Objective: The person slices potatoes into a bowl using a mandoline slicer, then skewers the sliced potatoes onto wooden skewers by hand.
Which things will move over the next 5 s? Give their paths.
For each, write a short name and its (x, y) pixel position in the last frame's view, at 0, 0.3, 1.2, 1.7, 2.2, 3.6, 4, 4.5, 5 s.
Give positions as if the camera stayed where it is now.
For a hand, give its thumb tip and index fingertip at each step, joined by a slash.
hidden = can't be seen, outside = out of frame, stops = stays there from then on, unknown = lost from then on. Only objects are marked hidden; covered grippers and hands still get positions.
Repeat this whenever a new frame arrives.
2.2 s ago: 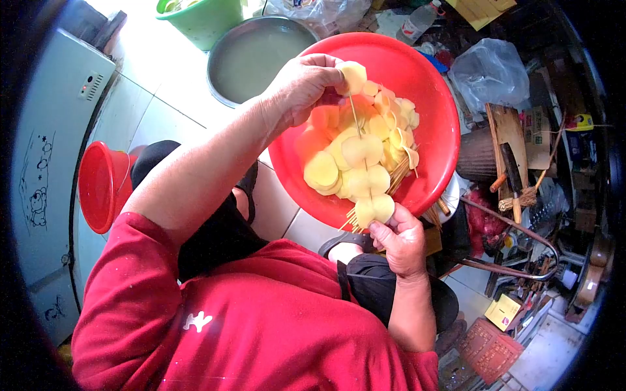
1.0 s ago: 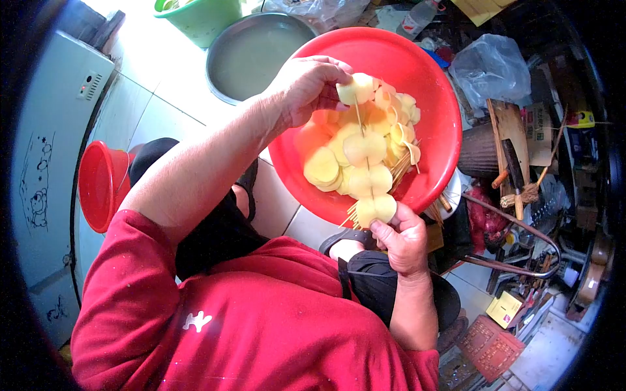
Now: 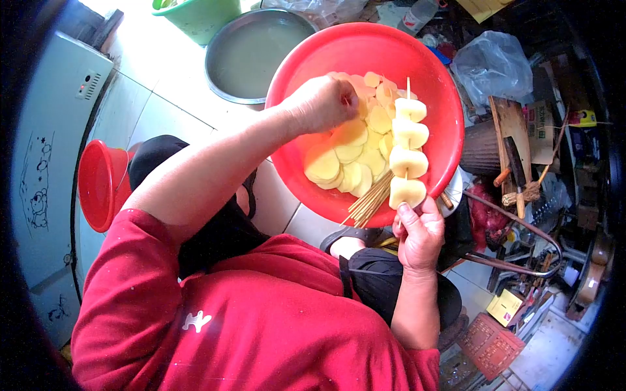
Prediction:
wooden skewer with potato slices: (409, 152) (422, 150) (374, 159) (379, 158) (369, 155) (364, 147) (354, 139) (351, 139) (345, 141)
potato slice: (410, 109) (425, 110) (365, 118) (372, 119) (366, 121) (360, 111) (350, 105) (352, 110) (341, 114)
potato slice: hidden hidden (351, 69) (367, 93) (362, 97) (358, 91) (351, 82) (344, 82) (343, 91)
left hand: (355, 111)/(351, 106) (348, 136)/(355, 118) (354, 58)/(350, 54) (366, 80)/(367, 81) (357, 78)/(360, 82) (365, 132)/(368, 121) (343, 80)/(343, 80) (346, 94)/(344, 81) (337, 78)/(340, 80)
right hand: (402, 204)/(402, 193) (414, 201)/(415, 190) (383, 220)/(381, 205) (384, 216)/(382, 201) (372, 218)/(372, 204) (363, 205)/(364, 189) (359, 204)/(360, 187) (351, 208)/(352, 188) (350, 210)/(349, 189)

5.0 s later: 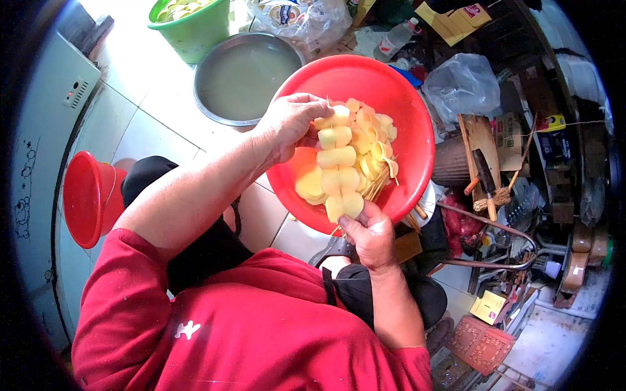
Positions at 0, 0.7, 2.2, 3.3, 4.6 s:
wooden skewer with potato slices: (337, 160) (387, 134) (372, 122) stops
potato slice: (335, 137) (383, 119) (362, 111) stops
potato slice: (333, 116) (379, 108) (351, 102) (355, 106) (355, 106)
left hand: (332, 106)/(332, 108) (335, 126)/(329, 118) (339, 142)/(339, 130) (313, 175)/(310, 166) (330, 116)/(329, 109)
right hand: (342, 219)/(339, 202) (394, 169)/(393, 168) (404, 156)/(408, 145) (360, 199)/(367, 199) (356, 250)/(358, 245)

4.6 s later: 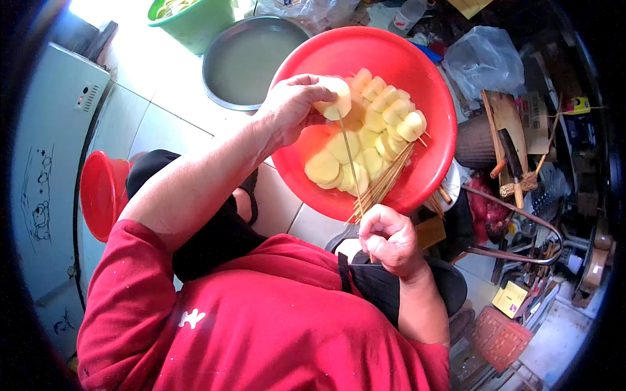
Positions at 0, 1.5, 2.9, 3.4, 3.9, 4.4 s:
wooden skewer with potato slices: (352, 171) (366, 153) (355, 157) (355, 159) (365, 155) (377, 151)
potato slice: (334, 99) (369, 184) (366, 197) (366, 198) (371, 192) (382, 187)
potato slice: hidden hidden (332, 74) (338, 94) (366, 166) (378, 158)
left hand: (333, 92)/(332, 85) (367, 173)/(360, 171) (326, 71)/(328, 63) (329, 76)/(335, 75) (366, 149)/(363, 154) (335, 143)/(337, 126)
right hand: (364, 240)/(366, 235) (366, 201)/(373, 179) (366, 217)/(362, 197) (368, 217)/(364, 195) (371, 208)/(369, 190) (380, 203)/(379, 189)

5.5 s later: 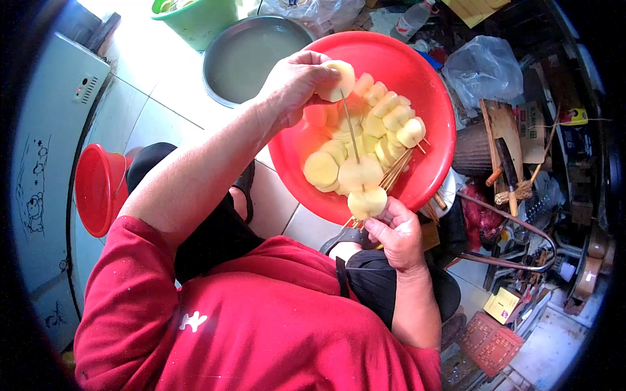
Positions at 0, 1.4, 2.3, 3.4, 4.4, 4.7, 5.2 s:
wooden skewer with potato slices: (357, 159) (373, 155) (353, 160) (356, 158) (379, 151) (396, 148) (398, 149)
potato slice: (367, 202) (379, 195) (364, 204) (364, 204) (384, 193) (398, 189) (399, 188)
potato slice: (360, 174) (375, 167) (357, 178) (358, 178) (380, 165) (397, 161) (398, 161)
potato slice: (336, 80) (371, 138) (350, 149) (353, 148) (377, 138) (396, 134) (398, 136)
potato slice: hidden hidden (333, 92) (345, 101) (373, 111) (394, 108) (396, 111)
left hand: (335, 70)/(333, 67) (352, 122)/(347, 124) (332, 84)/(329, 81) (340, 85)/(340, 88) (322, 157)/(324, 144) (326, 124)/(327, 119) (347, 124)/(351, 100)
right hand: (368, 220)/(365, 201) (377, 211)/(377, 196) (367, 221)/(364, 204) (363, 223)/(361, 204) (381, 208)/(382, 195) (394, 204)/(396, 191) (396, 203)/(398, 194)

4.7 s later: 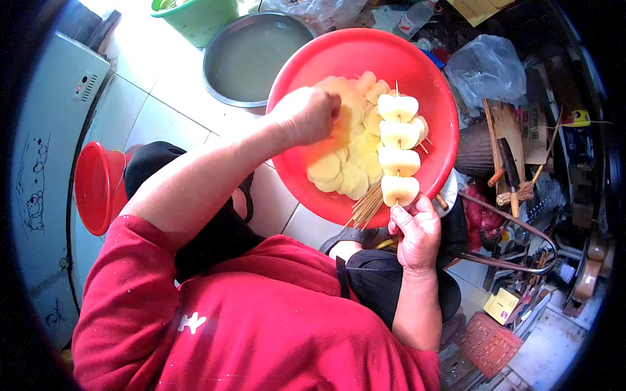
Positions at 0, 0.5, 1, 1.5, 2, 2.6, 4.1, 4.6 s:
wooden skewer with potato slices: (399, 149) (400, 149) (409, 152) (412, 152) (411, 153) (405, 151) (379, 150) (380, 151)
potato slice: (400, 191) (401, 189) (408, 193) (413, 193) (412, 194) (408, 192) (391, 206) (391, 206)
potato slice: (399, 161) (400, 162) (408, 165) (412, 164) (411, 166) (406, 165) (384, 177) (385, 177)
potato slice: (399, 134) (401, 136) (408, 138) (412, 137) (411, 139) (404, 137) (377, 147) (378, 148)
potato slice: (397, 108) (399, 110) (408, 111) (411, 109) (409, 111) (402, 111) (371, 116) (372, 116)
left hand: (327, 123)/(328, 118) (349, 122)/(353, 98) (331, 120)/(352, 103) (359, 139)/(366, 126) (361, 157)/(369, 146) (370, 164)/(377, 161) (360, 73)/(357, 64) (362, 68)/(357, 64)
right hand: (396, 205)/(398, 192) (398, 205)/(400, 195) (405, 208)/(408, 195) (409, 208)/(412, 193) (411, 209)/(412, 193) (407, 208)/(408, 194) (392, 224)/(390, 206) (392, 223)/(391, 208)

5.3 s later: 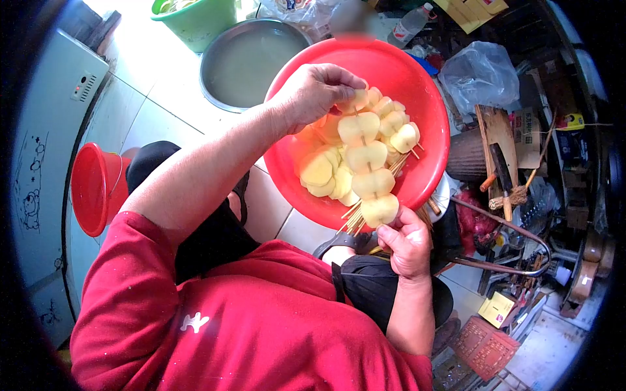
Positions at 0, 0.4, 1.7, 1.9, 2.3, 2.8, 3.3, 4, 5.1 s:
wooden skewer with potato slices: (367, 158) (362, 160) (356, 157) (354, 154) (372, 135) (383, 105) stops
wooden skewer: hidden hidden hidden hidden hidden hidden hidden (392, 213) (373, 188)
potato slice: (379, 210) (375, 214) (364, 203) (363, 202) (386, 180) (405, 134) stops
potato slice: (373, 183) (367, 188) (359, 178) (357, 176) (379, 156) (394, 118) stops
potato slice: (367, 156) (361, 159) (354, 154) (353, 152) (371, 134) (383, 104) stops
potato slice: (359, 128) (352, 130) (353, 132) (353, 130) (365, 115) (373, 91) stops
potato slice: (353, 100) (348, 101) (349, 110) (347, 108) (361, 98) (365, 80) stops
left hand: (355, 92)/(360, 89) (348, 85)/(350, 89) (361, 124)/(354, 107) (359, 121)/(350, 103) (346, 108)/(335, 97) (337, 116)/(333, 100) (335, 120)/(335, 102) (315, 112)/(329, 98) (291, 136)/(319, 118)
right hand: (382, 226)/(380, 211) (375, 230)/(374, 213) (364, 221)/(365, 206) (364, 219)/(364, 205) (387, 195)/(386, 181) (409, 142)/(411, 138) (387, 177)/(397, 180) (392, 211)/(394, 224) (378, 212)/(382, 212)

